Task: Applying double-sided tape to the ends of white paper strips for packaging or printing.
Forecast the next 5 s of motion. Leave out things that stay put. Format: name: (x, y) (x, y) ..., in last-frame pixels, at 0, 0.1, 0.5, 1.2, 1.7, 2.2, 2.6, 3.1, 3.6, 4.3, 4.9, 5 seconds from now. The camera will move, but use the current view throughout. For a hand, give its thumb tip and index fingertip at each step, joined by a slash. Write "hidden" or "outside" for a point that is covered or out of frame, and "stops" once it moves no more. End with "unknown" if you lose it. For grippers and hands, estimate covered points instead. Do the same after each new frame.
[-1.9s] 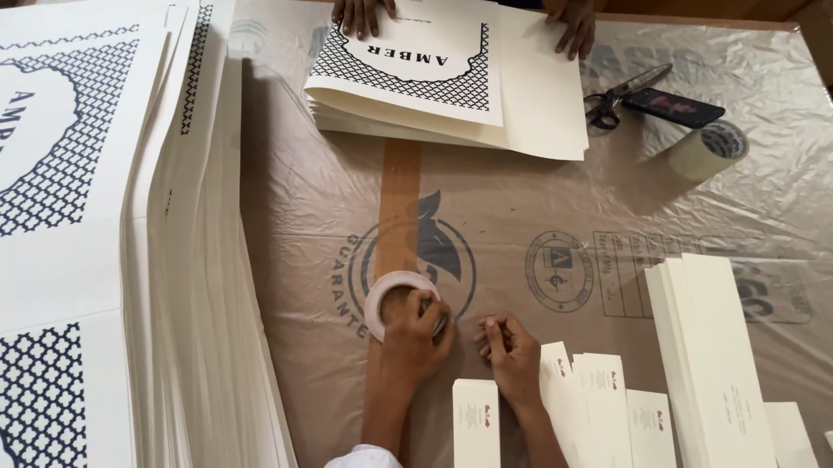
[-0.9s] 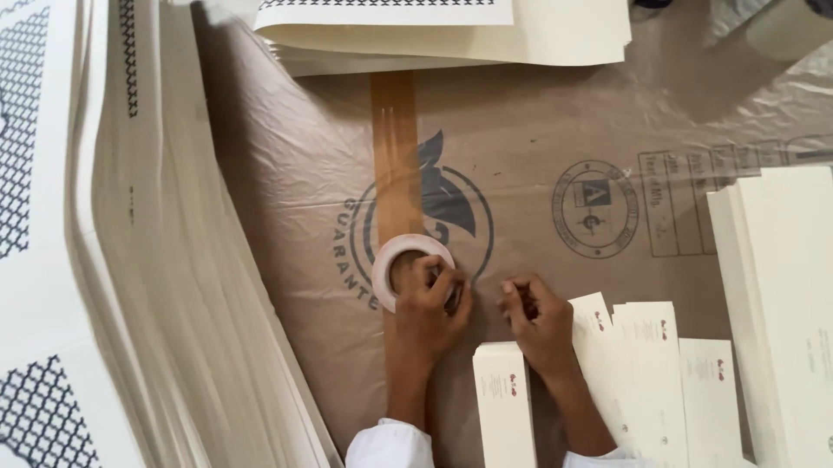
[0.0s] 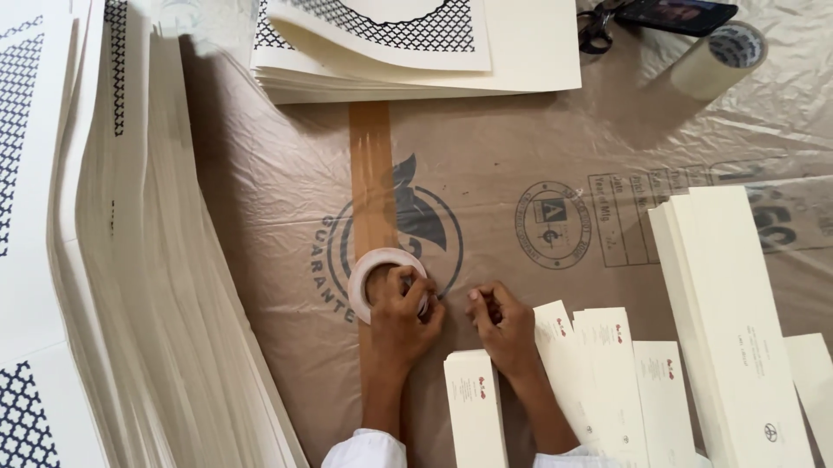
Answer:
double-sided tape roll: (387, 285) (387, 286) (386, 286) (384, 298) (366, 358) (368, 416) outside outside outside outside outside outside
left hand: (435, 299)/(430, 287) (439, 298)/(431, 288) (438, 299)/(429, 288) (436, 317)/(428, 302) (422, 371)/(415, 357) (415, 416)/(404, 413) outside outside outside outside outside outside
right hand: (472, 293)/(472, 299) (471, 294)/(471, 299) (471, 293)/(470, 297) (490, 293)/(488, 300) (582, 426)/(568, 421) outside outside outside outside outside outside outside

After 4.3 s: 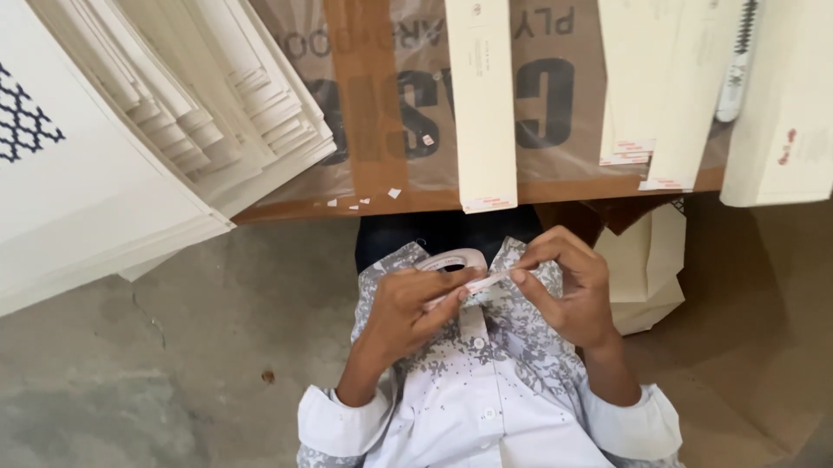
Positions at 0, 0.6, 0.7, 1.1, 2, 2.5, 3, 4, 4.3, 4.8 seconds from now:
double-sided tape roll: (450, 276) (426, 250) (420, 244) (415, 241) (408, 216) (426, 224) (422, 217) (424, 201) stops
white paper strip: (483, 91) (483, 91) (483, 91) (505, 54) (650, 108) stops
left hand: (462, 295)/(475, 266) (409, 275)/(419, 259) (406, 273)/(417, 257) (398, 262)/(409, 246) (453, 243)/(453, 219) (475, 248)/(479, 227) (465, 232)/(467, 217) (460, 187)/(453, 207) stops
right hand: (515, 270)/(523, 265) (453, 197)/(566, 120) (451, 187)/(563, 115) (478, 180)/(557, 112) (544, 195)/(545, 171) (510, 222)/(513, 207) (538, 215)/(546, 218) (530, 177)/(539, 179) (526, 175)/(539, 177) (525, 172)/(538, 176)

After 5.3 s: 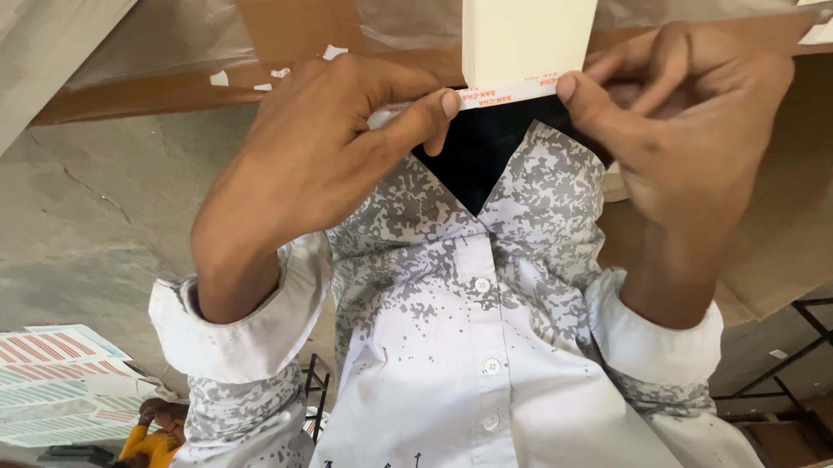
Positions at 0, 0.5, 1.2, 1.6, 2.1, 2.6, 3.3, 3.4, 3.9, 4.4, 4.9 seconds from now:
double-sided tape roll: (385, 120) (381, 121) (376, 122) (393, 171) (389, 163) (377, 173) (375, 180) (362, 187) (292, 74) (384, 53) (239, 89)
white paper strip: (528, 43) (528, 43) (528, 43) (528, 43) (528, 43) (528, 43) outside outside outside outside outside
left hand: (444, 99)/(439, 127) (435, 101)/(436, 118) (441, 109)/(426, 143) (454, 215)/(447, 207) (432, 223)/(431, 212) (421, 227)/(420, 217) (405, 214)/(414, 204) (408, 227)/(406, 202) (487, 240)/(389, 134) (491, 129)/(443, 79) (435, 198)/(316, 172)
right hand: (580, 75)/(622, 106) (564, 112)/(579, 87) (511, 114)/(473, 94) (506, 123)/(477, 87) (470, 78)/outside (493, 81)/(584, 6) (489, 91)/(552, 50) (517, 89)/(567, 38) (590, 192)/(630, 152) (544, 135)/(584, 103) outside

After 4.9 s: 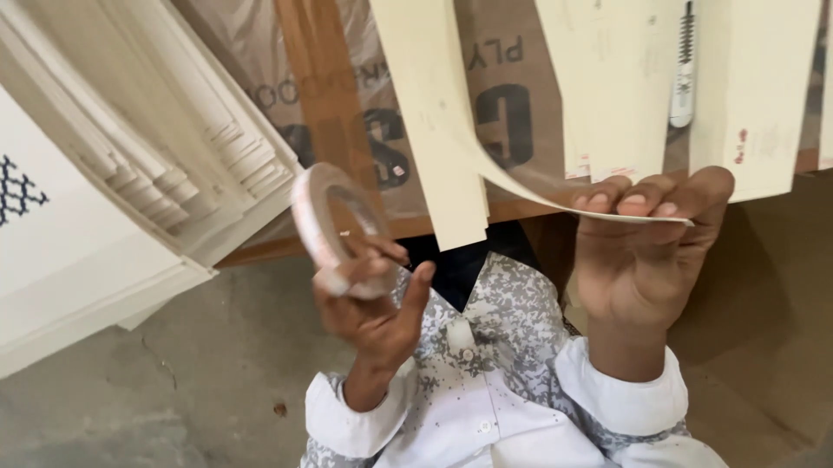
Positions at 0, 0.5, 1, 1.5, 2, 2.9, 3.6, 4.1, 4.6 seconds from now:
double-sided tape roll: (341, 231) (283, 345) (327, 239) (313, 218) (301, 229) stops
white paper strip: (479, 156) (511, 376) (396, 248) (364, 221) (341, 219) (322, 200) (325, 166) (334, 156) (334, 151)
white utility knife: (683, 62) (683, 62) (682, 34) (680, 92) (366, 171) (350, 160) (351, 157) (354, 166) (354, 155)
left hand: (426, 273)/(373, 262) (415, 388)/(369, 325) (387, 234)/(339, 222) (370, 211)/(338, 190) (362, 205)/(339, 196) (359, 211)/(335, 182) (369, 213)/(339, 183) (365, 213)/(343, 182) (358, 206)/(331, 184)
right hand: (659, 237)/(655, 231) (664, 317)/(625, 300) (665, 71)/(683, 41) (670, 82)/(684, 66) (361, 189)/(383, 193) (345, 176)/(369, 179) (343, 180)/(367, 186) (347, 190)/(366, 198) (348, 171)/(372, 181)

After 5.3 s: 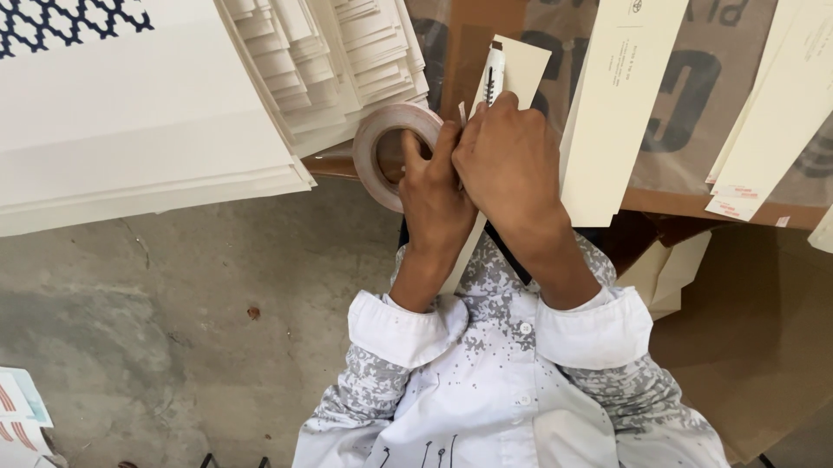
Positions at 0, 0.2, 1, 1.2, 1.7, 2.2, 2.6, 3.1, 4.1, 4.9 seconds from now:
double-sided tape roll: (401, 155) (402, 156) (396, 159) (406, 169) (413, 253) (447, 290) (487, 286) (468, 267) (455, 254) (543, 215)
white paper strip: (518, 78) (518, 78) (484, 167) (496, 187) (633, 255) (791, 326) outside (757, 307) outside outside
white utility knife: (492, 91) (491, 91) (514, 130) (674, 151) (734, 132) stops
left hand: (473, 158)/(455, 119) (474, 161)/(454, 116) (477, 155)/(453, 118) (481, 177)/(445, 151) (522, 275)/(469, 301) (536, 297)/(543, 338) (598, 340)/(564, 363) (564, 322)/(525, 341) (523, 285)/(476, 270) (570, 274)/(583, 242)
right hand: (476, 109)/(495, 127) (471, 112)/(490, 127) (508, 153)/(514, 168) (657, 168)/(649, 168) (727, 192)/(719, 141) (757, 268)/outside (765, 311)/(754, 276) (702, 290)/(685, 244) (831, 128)/outside (677, 235)/(682, 214)

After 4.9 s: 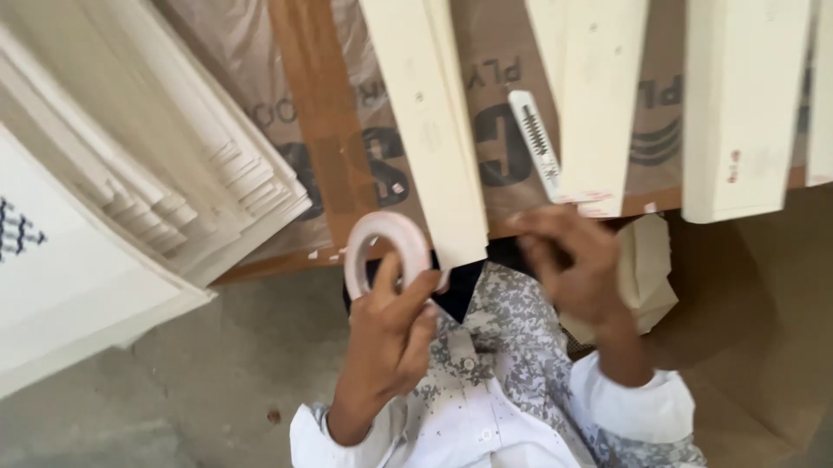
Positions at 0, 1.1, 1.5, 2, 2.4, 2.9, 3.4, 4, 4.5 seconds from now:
double-sided tape roll: (388, 261) (365, 267) (352, 270) (343, 269) (344, 264) (362, 264) (383, 280) (395, 276) (388, 262)
white paper strip: hidden (492, 139) (543, 139) (441, 145) (438, 149) (444, 193) stops
left hand: (427, 307)/(432, 274) (405, 294)/(412, 277) (391, 291)/(397, 274) (383, 292)/(390, 277) (384, 289)/(391, 275) (402, 298)/(410, 280) (438, 303)/(440, 280) (449, 298)/(439, 262) (433, 258)/(425, 270)
right hand: (531, 236)/(522, 219) (493, 222)/(524, 201) (544, 188)/(552, 166) (467, 185)/(484, 176) (459, 190)/(478, 178) (433, 270)/(432, 241) (472, 276)/(477, 269) (485, 274)/(489, 271) (480, 239)/(491, 241)

